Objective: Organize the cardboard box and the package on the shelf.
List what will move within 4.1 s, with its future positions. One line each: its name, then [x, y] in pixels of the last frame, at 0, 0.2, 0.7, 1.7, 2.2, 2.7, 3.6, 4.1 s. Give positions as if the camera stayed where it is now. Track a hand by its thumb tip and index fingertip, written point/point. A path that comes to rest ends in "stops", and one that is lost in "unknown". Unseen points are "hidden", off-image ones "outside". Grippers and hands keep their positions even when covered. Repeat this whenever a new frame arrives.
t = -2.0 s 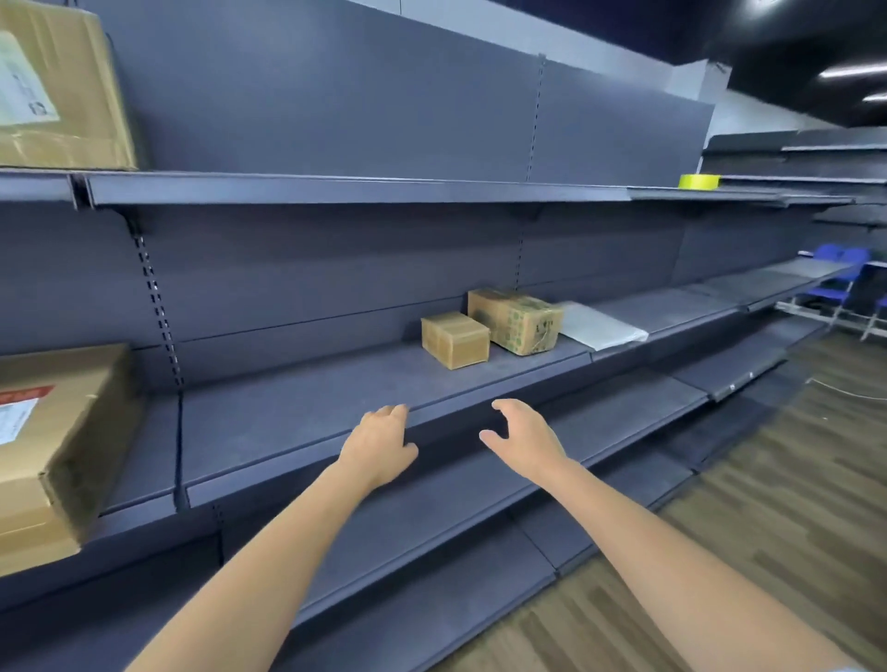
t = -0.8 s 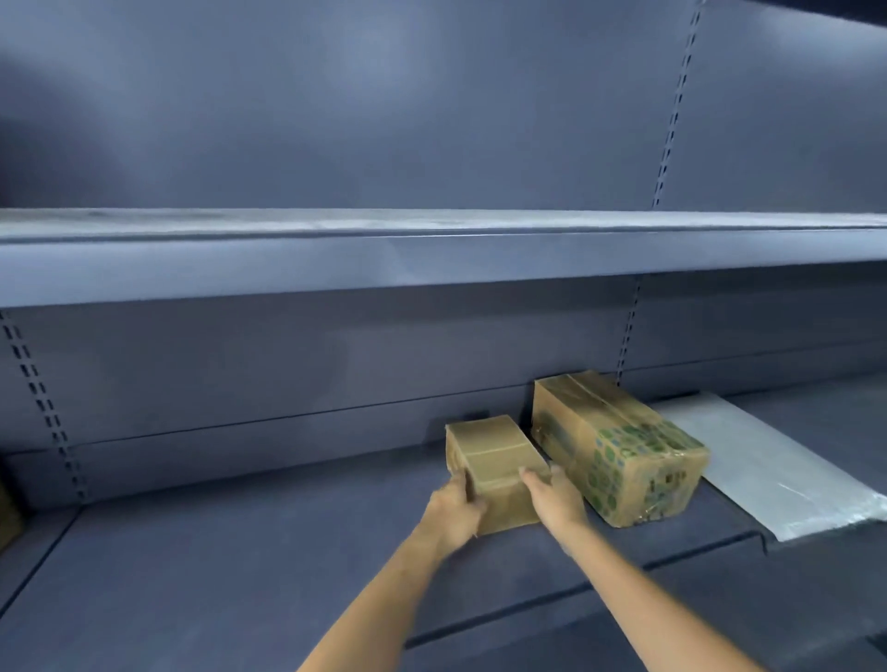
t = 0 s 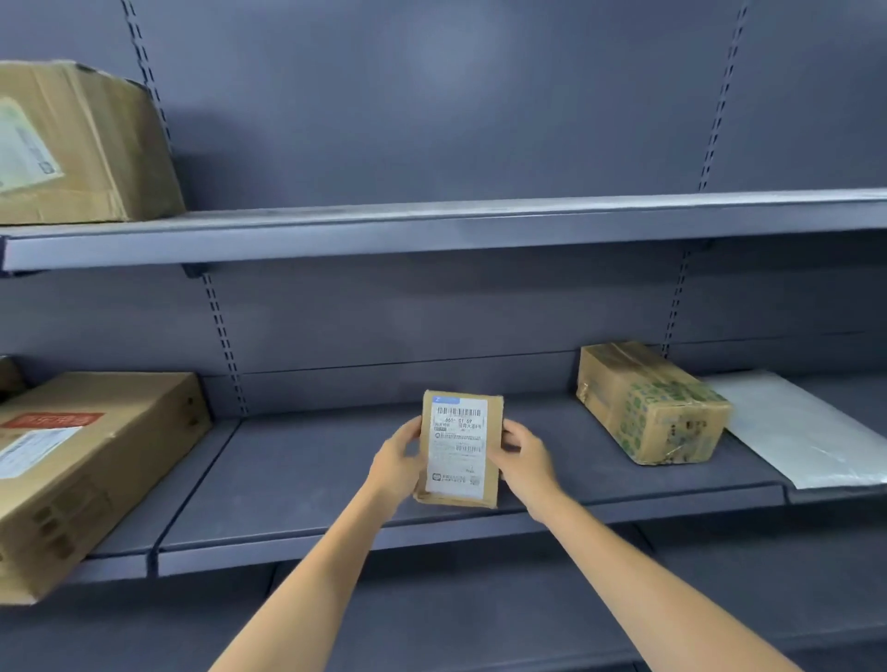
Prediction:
small brown cardboard box: [459, 449] [440, 456] [391, 465] [356, 483] [271, 469] [269, 437] [271, 436] [276, 440]
left hand: [431, 448]/[434, 417] [404, 483]/[431, 424] [355, 431]/[358, 410] [335, 488]/[331, 446] [252, 473]/[239, 455] [252, 442]/[241, 427] [258, 429]/[247, 396] [514, 433]/[510, 395]
right hand: [483, 442]/[481, 426] [463, 450]/[490, 405] [423, 483]/[438, 474] [376, 470]/[394, 495] [282, 489]/[305, 444] [279, 454]/[301, 418] [347, 437]/[367, 415] [623, 427]/[639, 402]

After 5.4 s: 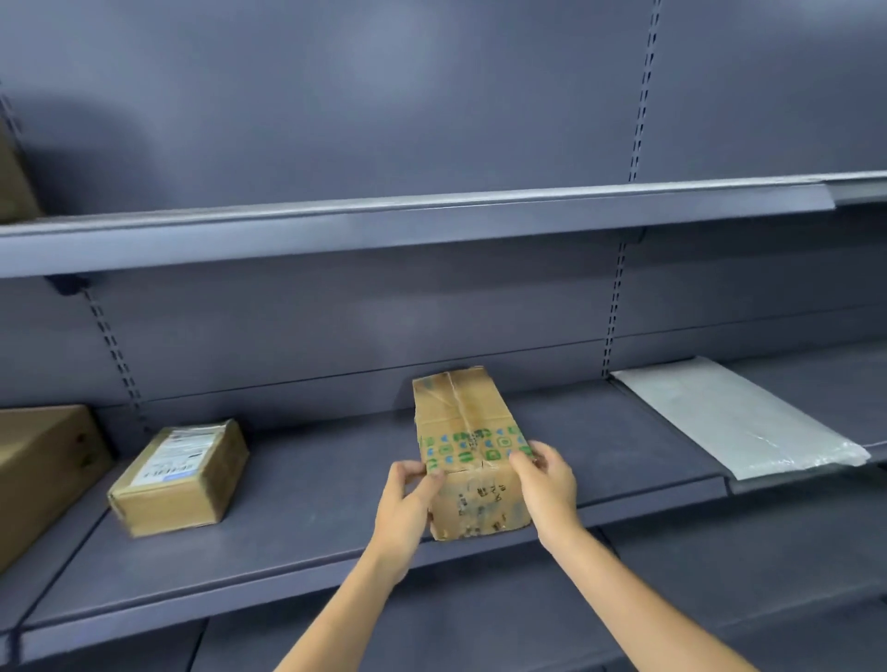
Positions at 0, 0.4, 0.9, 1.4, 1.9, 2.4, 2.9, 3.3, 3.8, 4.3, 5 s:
long cardboard box with green printed tape: [470, 450] [432, 472] [429, 472] [472, 458] [469, 453] [499, 446] [464, 400] [375, 467] [338, 461] [330, 447] [335, 437]
left hand: [437, 467]/[433, 471] [443, 459]/[462, 448] [390, 465]/[390, 442] [410, 454]/[415, 444] [421, 472]/[436, 466] [477, 459]/[468, 462] [430, 497]/[420, 457] [330, 483]/[332, 477] [286, 471]/[291, 458] [312, 449]/[308, 413] [389, 439]/[377, 409]
right hand: [510, 452]/[518, 441] [506, 463]/[495, 455] [449, 457]/[455, 434] [496, 434]/[501, 420] [469, 468]/[484, 430] [532, 441]/[527, 434] [492, 482]/[499, 433] [403, 462]/[403, 438] [355, 451]/[360, 434] [395, 447]/[406, 429] [529, 437]/[524, 431]

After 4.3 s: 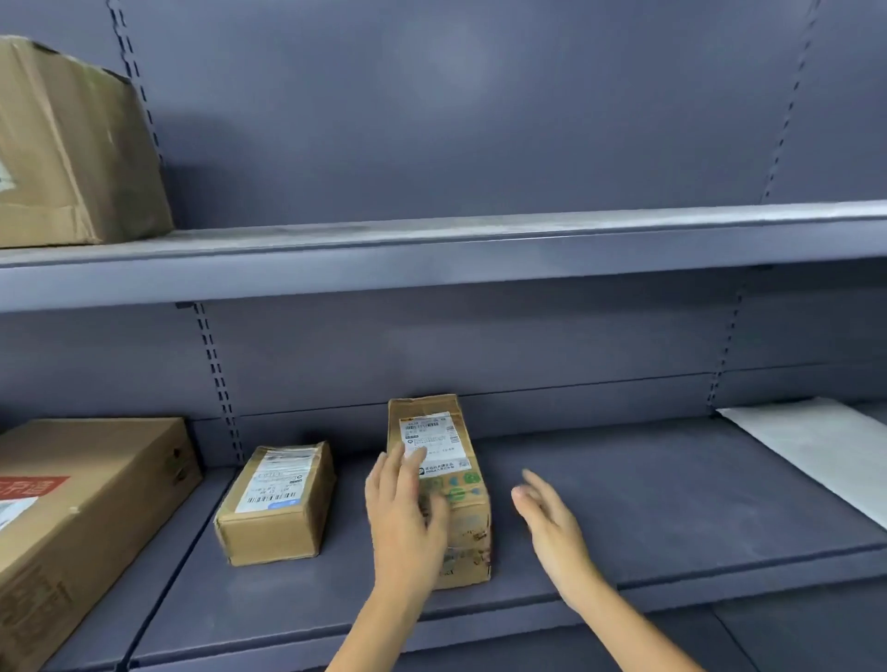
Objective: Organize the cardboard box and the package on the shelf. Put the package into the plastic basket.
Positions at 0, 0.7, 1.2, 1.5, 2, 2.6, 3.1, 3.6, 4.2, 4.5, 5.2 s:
white padded mailer package: [825, 446] [825, 446] [825, 446] outside outside [812, 585] [824, 573] [794, 538] [699, 623] outside outside
left hand: [430, 490]/[426, 449] [504, 480]/[486, 444] [686, 511]/[680, 471] [725, 515]/[717, 476] [716, 522]/[702, 475] [639, 546]/[614, 529] [637, 501]/[679, 468] [633, 507]/[549, 440] [528, 582]/[504, 529] [454, 643]/[430, 584] outside
right hand: [513, 491]/[518, 469] [658, 487]/[651, 479] [875, 511]/outside [880, 555]/[884, 507] outside [845, 634]/[832, 632] [808, 582]/[809, 559] [789, 554]/[760, 534] [827, 642]/[782, 607] outside outside

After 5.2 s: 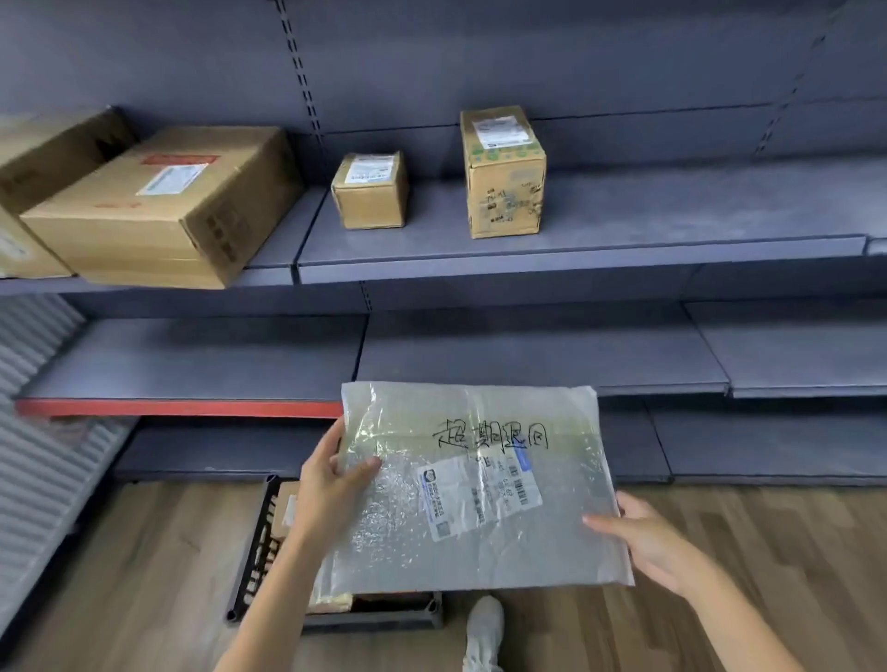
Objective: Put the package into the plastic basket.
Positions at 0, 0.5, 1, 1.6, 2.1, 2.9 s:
white padded mailer package: [474, 486] [364, 601] [264, 626] [322, 545] [342, 517] [340, 509]
left hand: [378, 462]/[356, 421] [283, 579]/[259, 533] [197, 619]/[198, 598] [272, 545]/[270, 535] [307, 528]/[306, 511] [308, 513]/[299, 490]
right hand: [578, 522]/[577, 500] [463, 648]/[471, 619] [350, 671]/[357, 651] [388, 571]/[395, 559] [401, 537]/[409, 526] [393, 529]/[409, 507]

